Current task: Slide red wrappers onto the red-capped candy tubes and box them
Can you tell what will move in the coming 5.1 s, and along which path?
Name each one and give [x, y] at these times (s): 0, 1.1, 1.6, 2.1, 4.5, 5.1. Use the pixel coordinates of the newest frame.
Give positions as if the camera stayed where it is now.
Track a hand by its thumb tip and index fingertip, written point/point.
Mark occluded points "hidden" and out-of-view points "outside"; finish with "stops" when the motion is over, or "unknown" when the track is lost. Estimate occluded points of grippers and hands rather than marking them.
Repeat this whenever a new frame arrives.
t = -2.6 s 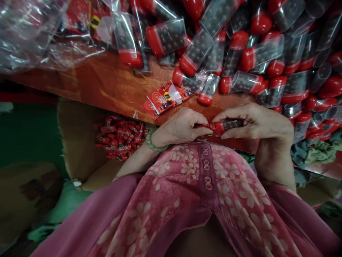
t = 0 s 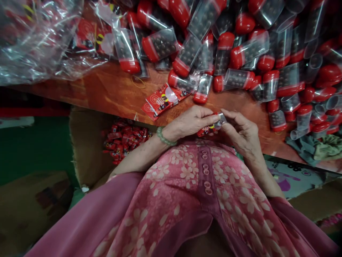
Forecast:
red-capped candy tube: [213, 123] [133, 145] hidden hidden hidden hidden
red printed wrapper: [209, 126] [133, 147] hidden hidden hidden hidden
red-capped candy tube: [182, 82] [182, 82] [182, 82] [182, 82] [223, 99] [220, 103]
left hand: [226, 119]/[216, 130] [141, 146]/[141, 145] [141, 119]/[132, 107] [168, 94]/[158, 96] unknown
right hand: [215, 127]/[217, 113] [296, 138]/[303, 129] unknown

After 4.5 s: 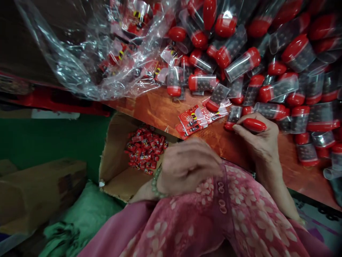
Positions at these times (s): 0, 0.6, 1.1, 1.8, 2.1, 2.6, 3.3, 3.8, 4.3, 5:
red-capped candy tube: [253, 126] [249, 129] [210, 140] [221, 135] [230, 140] [228, 151] [223, 151] [228, 147] [227, 136] [224, 125]
red printed wrapper: [194, 119] [199, 120] [193, 119] [192, 114] [194, 130] [207, 148] [208, 148] [213, 139] [211, 125] [213, 106]
right hand: [231, 126]/[237, 128] [229, 128]/[235, 130] [199, 144]/[200, 142] [211, 142]/[211, 132] [222, 146]/[218, 135] [220, 157]/[211, 141] [217, 156]/[214, 155] [225, 147]/[224, 150] [221, 135]/[221, 137] [224, 132]/[219, 126]

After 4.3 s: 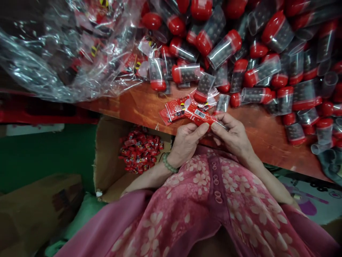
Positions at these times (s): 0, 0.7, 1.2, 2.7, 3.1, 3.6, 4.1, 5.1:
red-capped candy tube: [216, 124] [212, 115] [215, 117] [218, 114] [215, 113] [214, 114] [210, 113] [215, 113]
red printed wrapper: [199, 116] [198, 96] [198, 101] [204, 96] [200, 97] [198, 98] [195, 93] [206, 94]
left hand: [212, 124]/[210, 132] [208, 104]/[209, 114] [211, 109]/[210, 107] [214, 110]/[211, 111] [213, 105]/[215, 108] [210, 103]/[209, 102] [209, 99]/[212, 96] [218, 117]/[220, 118]
right hand: [210, 124]/[212, 127] [213, 121]/[209, 116] [211, 126]/[213, 114] [214, 123]/[212, 116] [211, 121]/[210, 114] [208, 122]/[208, 111] [208, 120]/[204, 113] [215, 123]/[210, 122]

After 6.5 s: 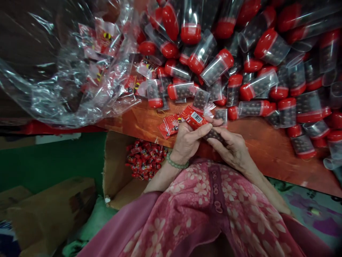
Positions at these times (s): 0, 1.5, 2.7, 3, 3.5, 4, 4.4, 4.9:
red-capped candy tube: [212, 132] [211, 134] [211, 133] [217, 134] [218, 134] [221, 129] [216, 129] [217, 132]
red printed wrapper: [195, 118] [191, 124] [193, 120] [195, 121] [200, 120] [207, 122] [203, 119] [216, 130]
left hand: [214, 124]/[212, 122] [207, 130]/[208, 125] [208, 129]/[211, 129] [212, 134]/[211, 129] [217, 131]/[216, 129] [217, 133]/[219, 136] [212, 123]/[215, 132] [227, 140]/[225, 142]
right hand: [208, 141]/[203, 131] [210, 141]/[204, 137] [212, 141]/[206, 137] [213, 144]/[210, 135] [214, 142]/[213, 131] [218, 136]/[222, 125] [218, 140]/[217, 122] [223, 145]/[226, 130]

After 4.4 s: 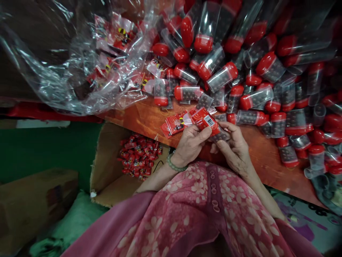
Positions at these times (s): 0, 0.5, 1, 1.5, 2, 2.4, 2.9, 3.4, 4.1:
red-capped candy tube: [216, 132] [217, 135] [199, 142] [115, 174] hidden hidden hidden hidden hidden
red printed wrapper: [206, 122] [216, 133] [200, 145] [116, 174] hidden hidden hidden hidden hidden
red-capped candy tube: [204, 103] [204, 103] [204, 103] [204, 103] [204, 103] [204, 106] [201, 108] [228, 119] [222, 124]
red printed wrapper: [178, 122] [178, 122] [178, 122] [178, 122] [182, 119] [179, 119] [180, 118] [185, 117] [183, 119]
left hand: [215, 127]/[215, 135] [226, 143]/[223, 145] [208, 156]/[209, 153] [130, 166]/[117, 160] [184, 131]/[187, 121] [183, 128]/[185, 126] [182, 124]/[184, 126] [179, 121]/[180, 124] [181, 122]/[179, 128]
right hand: [217, 142]/[218, 126] [221, 148]/[225, 134] [210, 159]/[209, 145] [203, 132]/[200, 126] [206, 133]/[203, 126] [215, 114]/[204, 107] [210, 108]/[201, 102] [228, 130]/[224, 120] [223, 133]/[219, 123]

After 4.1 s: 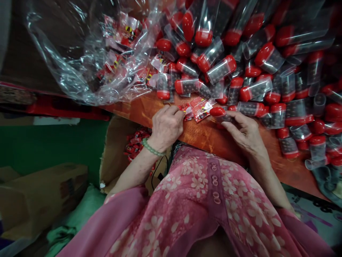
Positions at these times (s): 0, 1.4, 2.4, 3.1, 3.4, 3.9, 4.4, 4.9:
red-capped candy tube: [222, 115] [212, 142] hidden [215, 146] [214, 145] [221, 134] [212, 131] [207, 129]
red printed wrapper: [184, 111] [193, 140] [195, 144] [197, 144] [198, 143] [203, 127] [195, 118] [190, 114]
left hand: [182, 115]/[181, 120] [192, 139]/[193, 141] [206, 148]/[207, 148] [209, 151]/[207, 150] [211, 152]/[206, 150] [194, 143]/[201, 127] [206, 128]/[206, 126] [201, 124]/[204, 123]
right hand: [223, 124]/[218, 114] [217, 148]/[211, 140] unknown

